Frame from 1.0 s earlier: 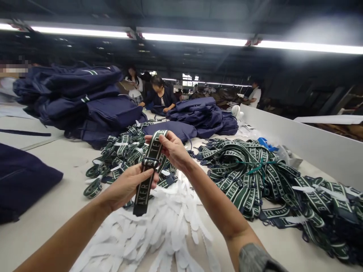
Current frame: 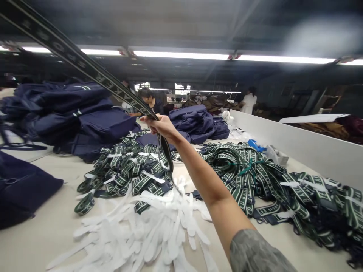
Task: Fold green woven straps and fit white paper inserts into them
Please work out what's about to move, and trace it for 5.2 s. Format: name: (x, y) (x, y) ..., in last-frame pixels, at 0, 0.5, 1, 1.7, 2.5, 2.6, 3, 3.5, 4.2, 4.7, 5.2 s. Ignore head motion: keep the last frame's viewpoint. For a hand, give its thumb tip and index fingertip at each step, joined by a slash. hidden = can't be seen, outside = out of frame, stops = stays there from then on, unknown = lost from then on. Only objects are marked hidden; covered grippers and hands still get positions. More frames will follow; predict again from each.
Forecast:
green woven strap with white lettering: (108, 82) (119, 151) (126, 138) (100, 110) (93, 151) (95, 153) (99, 159) (89, 186) (106, 191) (127, 216) (125, 209)
right hand: (140, 118)/(141, 121) (169, 114)/(168, 109) (142, 113)/(135, 106) (130, 135)/(128, 133) (93, 157)/(80, 162) (92, 150)/(77, 157) (75, 187)/(74, 166) (86, 179)/(65, 186) (91, 165)/(100, 163) (127, 174)/(131, 186) (123, 205)/(125, 196)

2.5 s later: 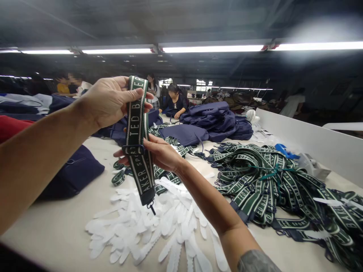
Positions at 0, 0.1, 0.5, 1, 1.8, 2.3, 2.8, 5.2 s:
green woven strap with white lettering: (136, 132) (137, 134) (139, 140) (137, 156) (141, 167) (153, 191) (149, 187) (140, 198)
right hand: (138, 136)/(128, 139) (137, 131)/(125, 136) (127, 156)/(124, 142) (138, 150)/(121, 154) (133, 144)/(138, 143) (155, 157)/(157, 168) (149, 182)/(150, 176) (136, 207)/(140, 185)

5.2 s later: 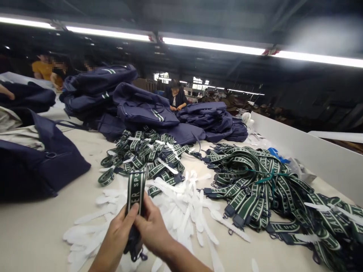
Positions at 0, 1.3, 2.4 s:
green woven strap with white lettering: (135, 204) (100, 229) (148, 227)
left hand: (139, 203)/(142, 198) (106, 228)/(107, 231) (151, 224)/(148, 248)
right hand: (131, 216)/(135, 190) (170, 175)/(169, 177) (165, 236)/(164, 229)

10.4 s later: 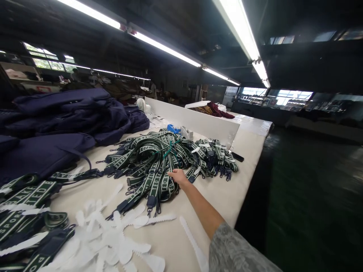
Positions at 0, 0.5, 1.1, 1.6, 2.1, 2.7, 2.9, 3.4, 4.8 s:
green woven strap with white lettering: (169, 172) (197, 184) hidden hidden hidden hidden hidden hidden outside
right hand: (168, 171)/(170, 174) (203, 202)/(194, 200) unknown

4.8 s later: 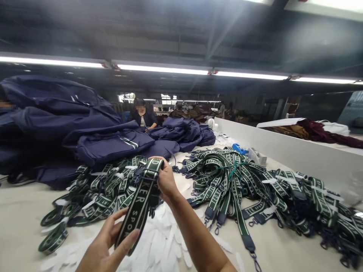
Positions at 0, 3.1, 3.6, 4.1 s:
green woven strap with white lettering: (142, 200) hidden hidden (111, 258)
white serrated paper insert: hidden outside (211, 252) (200, 213)
right hand: (149, 163)/(150, 161) outside (175, 218)/(174, 216) (151, 210)/(154, 199)

